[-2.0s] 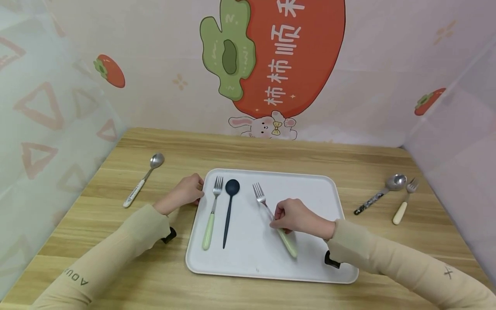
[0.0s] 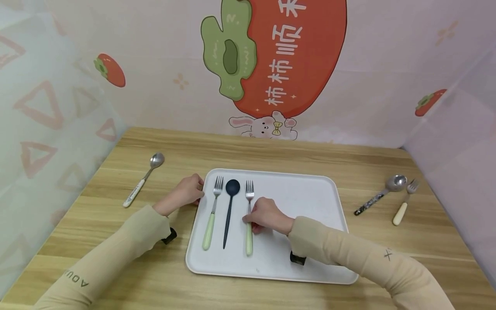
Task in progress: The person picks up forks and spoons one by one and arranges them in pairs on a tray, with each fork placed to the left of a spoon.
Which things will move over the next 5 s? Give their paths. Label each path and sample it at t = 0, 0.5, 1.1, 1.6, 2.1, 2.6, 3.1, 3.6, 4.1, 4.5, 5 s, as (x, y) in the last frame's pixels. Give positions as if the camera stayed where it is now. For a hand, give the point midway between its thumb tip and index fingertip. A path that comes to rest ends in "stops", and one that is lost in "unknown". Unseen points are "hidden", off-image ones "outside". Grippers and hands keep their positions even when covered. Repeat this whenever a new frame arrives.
right hand: (244, 225) (243, 225) (243, 225) (243, 225) (247, 219) (263, 213) (282, 213) (302, 209) (322, 201) (337, 190) (358, 183)

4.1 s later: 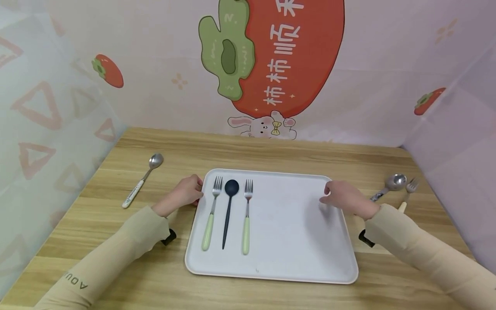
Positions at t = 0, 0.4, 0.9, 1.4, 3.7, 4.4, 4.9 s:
steel spoon with black marbled handle: (381, 194) (381, 194) (381, 194) (381, 194) hidden hidden (365, 203)
right hand: (321, 200) (336, 189) (357, 183) (371, 186) unknown

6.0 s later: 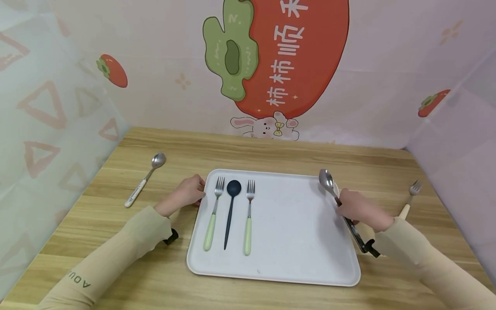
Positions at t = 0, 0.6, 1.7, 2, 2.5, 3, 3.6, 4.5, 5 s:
steel spoon with black marbled handle: (343, 210) (328, 217) (294, 225) (284, 226) (275, 225) (271, 224) stops
right hand: (339, 209) (324, 216) (288, 224) (279, 225) (270, 224) (267, 221) (266, 222) (265, 223) (283, 220)

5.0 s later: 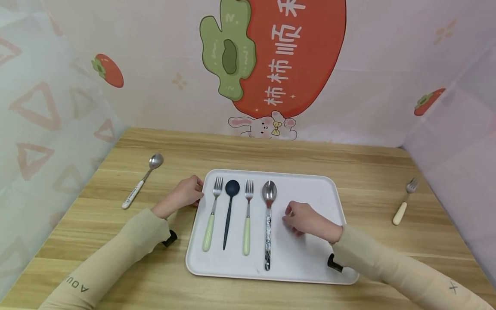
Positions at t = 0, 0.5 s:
right hand: (282, 220) (308, 212)

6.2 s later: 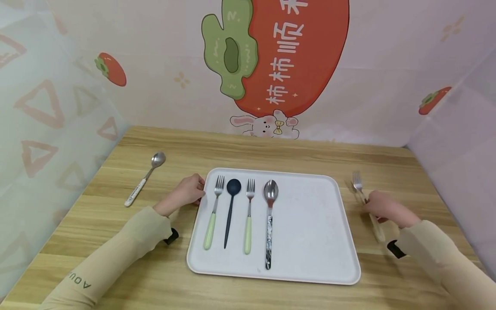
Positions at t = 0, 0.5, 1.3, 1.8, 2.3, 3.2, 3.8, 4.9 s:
cream-handled fork: (368, 206) (360, 210) (349, 215) (338, 217) (324, 219) (302, 219) (294, 221) (292, 220)
right hand: (366, 210) (359, 214) (347, 219) (336, 221) (322, 222) (299, 222) (291, 222) (289, 223)

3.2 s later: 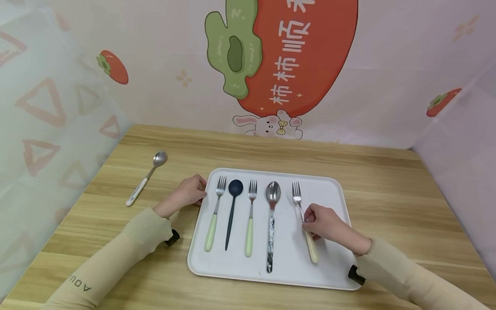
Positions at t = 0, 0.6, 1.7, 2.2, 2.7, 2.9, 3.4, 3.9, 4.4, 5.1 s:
cream-handled fork: (305, 222) (297, 223) stops
right hand: (302, 225) (293, 225) (291, 226) (291, 226) (291, 226) (291, 226) (310, 219) (329, 209) (339, 203) (341, 201)

